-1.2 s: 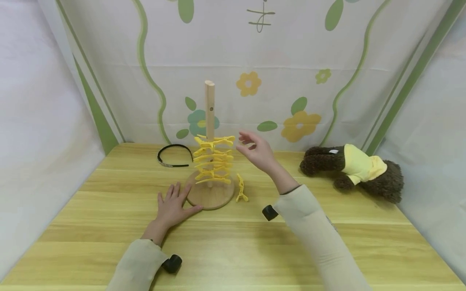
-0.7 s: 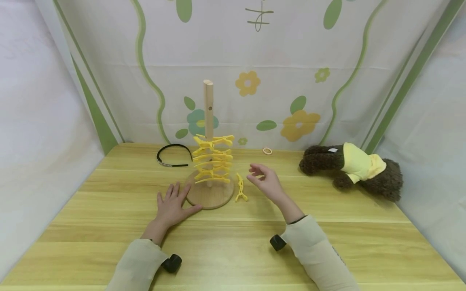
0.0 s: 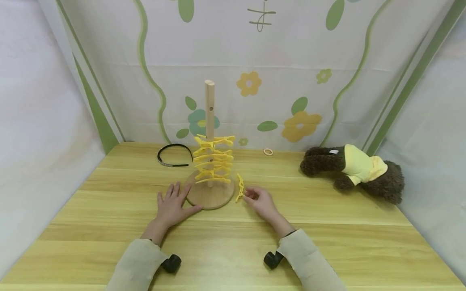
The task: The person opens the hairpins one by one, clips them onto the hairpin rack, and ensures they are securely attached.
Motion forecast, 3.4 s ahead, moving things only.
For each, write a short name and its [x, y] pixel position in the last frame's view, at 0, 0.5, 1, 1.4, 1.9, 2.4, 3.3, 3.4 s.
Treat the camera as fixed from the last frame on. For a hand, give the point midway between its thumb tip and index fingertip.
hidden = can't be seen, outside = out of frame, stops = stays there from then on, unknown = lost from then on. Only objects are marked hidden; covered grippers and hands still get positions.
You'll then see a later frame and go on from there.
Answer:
yellow plastic hair clip: [241, 188] [243, 186] [250, 186] [251, 186] [254, 186] [261, 171] [233, 123] [228, 124]
right hand: [244, 195] [252, 194] [263, 192] [257, 196] [263, 194] [272, 173] [249, 126] [244, 127]

